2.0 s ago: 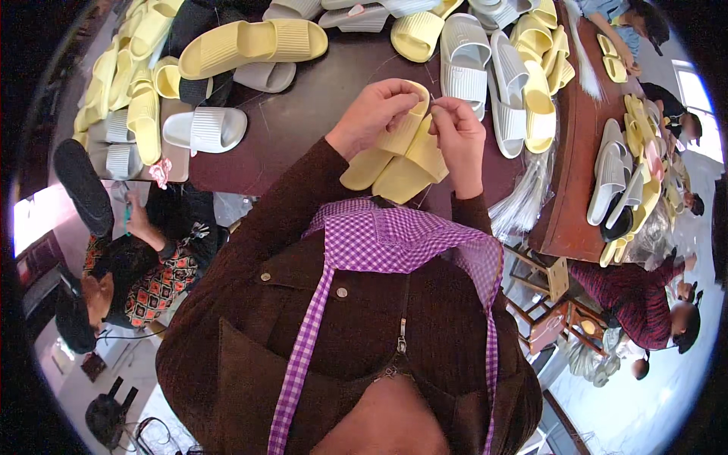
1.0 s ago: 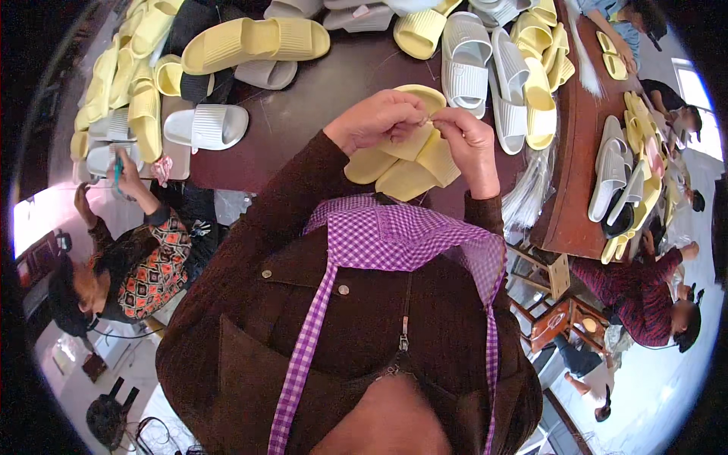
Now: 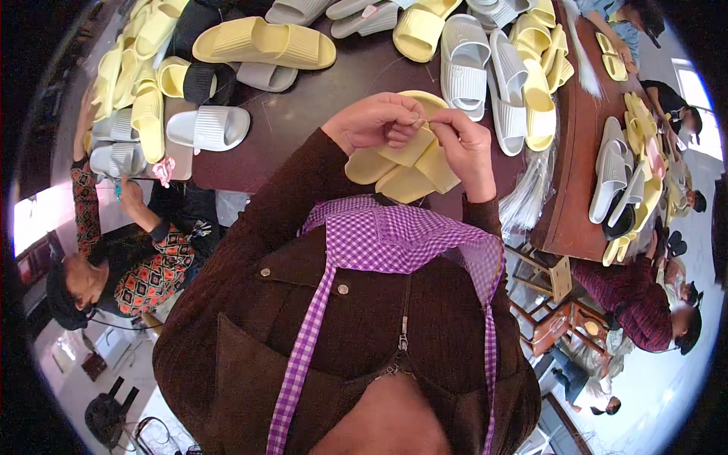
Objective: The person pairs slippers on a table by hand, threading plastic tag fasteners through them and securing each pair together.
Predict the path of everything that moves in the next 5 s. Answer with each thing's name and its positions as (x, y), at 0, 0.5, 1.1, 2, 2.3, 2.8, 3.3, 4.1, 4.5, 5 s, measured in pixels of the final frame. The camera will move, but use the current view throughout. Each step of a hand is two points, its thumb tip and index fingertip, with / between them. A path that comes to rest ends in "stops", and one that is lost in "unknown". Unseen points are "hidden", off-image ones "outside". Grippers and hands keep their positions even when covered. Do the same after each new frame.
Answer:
yellow slipper: (389, 149) (389, 149) (389, 149) (373, 130) (370, 119) stops
yellow slipper: (419, 173) (419, 173) (419, 173) (419, 173) (411, 154) (404, 153) (401, 148) (436, 132) (399, 135) (409, 146)
yellow slipper: (292, 47) (292, 47) (292, 47) (292, 47) (292, 47) (290, 50) (306, 76) (360, 118) (313, 118) (307, 140)
yellow slipper: (238, 40) (238, 40) (238, 40) (238, 40) (238, 40) (238, 45) (268, 33) (361, 39) (305, 54) (310, 72)
clear plastic tag fastener: (425, 122) (425, 125) (423, 127) (425, 91) hidden hidden hidden hidden hidden hidden
left hand: (417, 116)/(415, 125) (417, 120)/(414, 128) (417, 123)/(410, 129) (393, 100)/(392, 80) (296, 84)/(294, 79) (277, 41)/(272, 46) (289, 63)/(286, 53) (350, 73)/(364, 68) (300, 77)/(311, 75) (295, 102)/(306, 98)
right hand: (434, 125)/(434, 117) (434, 128)/(433, 121) (433, 128)/(431, 121) (455, 134)/(453, 128) (399, 153)/(401, 161) (404, 130)/(404, 146) (406, 126)/(402, 144) (399, 120)/(401, 123) (391, 136)/(392, 122) (410, 130)/(410, 123)

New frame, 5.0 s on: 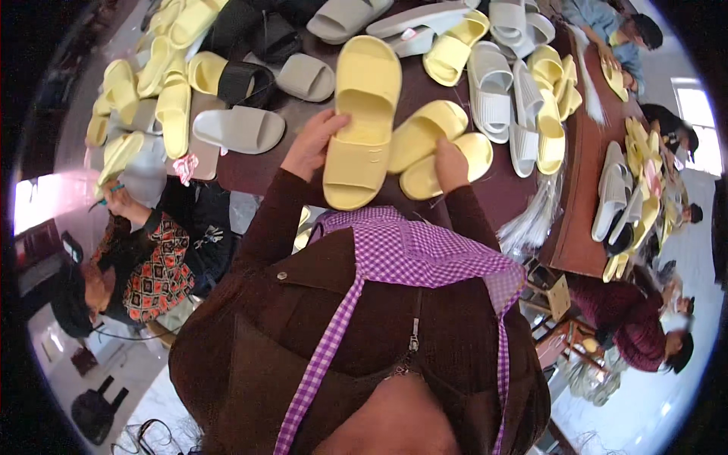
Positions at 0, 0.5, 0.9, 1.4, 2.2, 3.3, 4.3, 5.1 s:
yellow slipper: (425, 133) (487, 173) (627, 151) (616, 140) stops
yellow slipper: (447, 166) (514, 147) (651, 137) hidden hidden hidden hidden hidden
yellow slipper: (357, 154) (389, 148) (417, 155) (419, 162) (410, 149) (419, 141) stops
yellow slipper: (367, 88) (416, 84) (459, 93) (482, 147) (493, 187) (461, 161) stops
clear plastic tag fastener: hidden hidden hidden hidden hidden hidden (472, 183) (424, 198)
left hand: (346, 115)/(353, 111) (384, 115)/(395, 108) (423, 119)/(432, 112) (412, 145)/(418, 129) (420, 103)/(419, 93) (403, 168)/(403, 158) (432, 173)/(431, 170) (413, 183)/(412, 191)
right hand: (442, 149)/(442, 142) (539, 173)/(537, 164) (653, 141)/(657, 132) (514, 141)/(507, 137) (525, 163)/(527, 159) (523, 186)/(527, 188) (483, 186)/(475, 185) (440, 208)/(441, 203)

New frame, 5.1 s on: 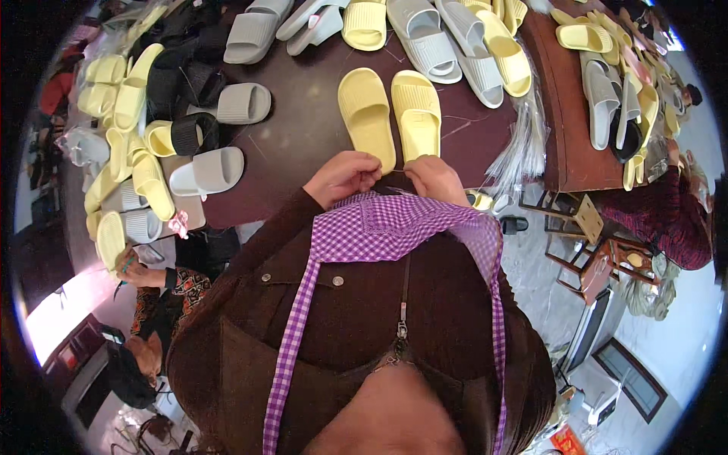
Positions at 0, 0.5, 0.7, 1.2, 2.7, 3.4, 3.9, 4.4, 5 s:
clear plastic tag fastener: (392, 171) (385, 199) (384, 200) (403, 139) hidden (390, 108) hidden hidden (399, 97)
left hand: (376, 160)/(378, 168) (377, 188)/(373, 194) (377, 190)/(374, 197) (395, 139)/(398, 146) (389, 123)/(392, 126) (377, 119)/(377, 127) unknown
right hand: (411, 175)/(410, 170) (400, 201)/(399, 196) (398, 206)/(397, 202) (419, 140)/(416, 137) (383, 63)/(384, 64) (376, 67)/(380, 68) (387, 96)/(389, 97) (395, 107)/(399, 107) (398, 104)/(400, 104)

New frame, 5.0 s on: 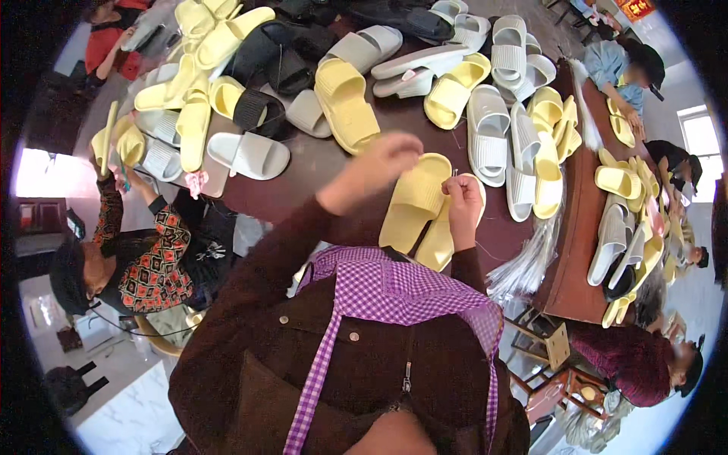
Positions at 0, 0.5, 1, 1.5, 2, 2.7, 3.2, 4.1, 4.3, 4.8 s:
yellow slipper: (414, 202) (414, 202) (414, 202) (414, 202) (414, 202) (414, 202) (414, 202) (595, 169) (596, 179) (596, 179)
yellow slipper: (446, 230) (446, 230) (446, 230) (446, 230) (446, 230) (446, 230) (447, 211) hidden hidden hidden
yellow slipper: (340, 89) (340, 89) (340, 89) (340, 89) (340, 89) (340, 89) (340, 89) (340, 89) (340, 89) (367, 103)
left hand: (411, 157)/(417, 153) (440, 179)/(442, 175) (448, 173)/(452, 175) (446, 170)/(452, 173) (449, 174)/(453, 179) (452, 184)/(455, 186) (389, 182)/(384, 170) (371, 151)/(366, 139) (363, 147)/(353, 132) (363, 106)/(348, 85)
right hand: (451, 182)/(452, 183) (454, 177)/(455, 175) (462, 180)/(463, 176) (458, 186)/(459, 181) (458, 189)/(459, 185) (460, 188)/(461, 184) (439, 212)/(445, 211) (577, 193)/(577, 186) (470, 198)/(468, 192) (433, 217)/(429, 213)

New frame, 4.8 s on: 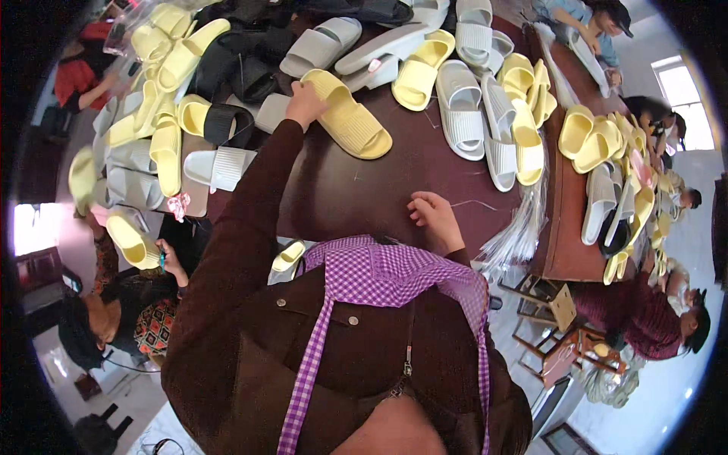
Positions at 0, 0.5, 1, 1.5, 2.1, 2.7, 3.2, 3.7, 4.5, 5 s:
yellow slipper: (330, 99) (384, 140) (375, 142) (416, 171) (416, 180) (459, 183) (462, 174) (458, 179) (443, 188) (412, 175)
yellow slipper: (359, 129) (428, 165) (486, 200) (464, 210) (447, 200) (491, 215) (502, 221) (501, 222) (455, 215) (452, 193)
left hand: (327, 102)/(308, 83) (378, 149)/(355, 128) (350, 130)/(340, 96) (399, 160)/(415, 128) (389, 192)/(389, 178) (363, 190)/(364, 185) (366, 192)/(368, 191) (368, 192)/(369, 190) (365, 191)/(366, 190) (360, 190)/(362, 189)
right hand: (416, 201)/(412, 197) (449, 181)/(444, 181) (529, 223)/(520, 221) (511, 193)/(506, 189) (439, 203)/(443, 200) (466, 220)/(466, 219) (471, 222)/(469, 219) (469, 224)/(466, 219) (459, 189)/(454, 183) (481, 232)/(478, 233)

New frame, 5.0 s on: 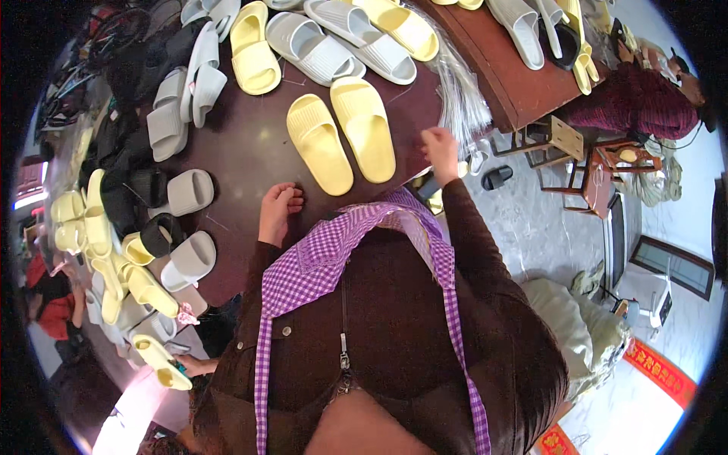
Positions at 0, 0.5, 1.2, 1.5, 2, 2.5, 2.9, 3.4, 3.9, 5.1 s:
clear plastic tag fastener: hidden (435, 156) (424, 171) (411, 160) (367, 165) (361, 185) (366, 187) (369, 138) (362, 108) (299, 98)
left hand: (290, 188)/(293, 185) (304, 180)/(308, 178) (406, 186)/(412, 177) (390, 177)/(396, 174) (337, 181)/(336, 181) (357, 194)/(351, 194) (359, 192)/(353, 192) (353, 142)/(348, 145) (351, 145)/(346, 146) (344, 146)/(343, 139)
right hand: (425, 135)/(424, 137) (432, 167)/(427, 170) (423, 209)/(422, 212) (476, 202)/(475, 206) (436, 128)/(431, 133) (367, 172)/(364, 180) (373, 173)/(373, 182) (377, 124)/(385, 131) (370, 78)/(374, 79) (302, 99)/(305, 97)

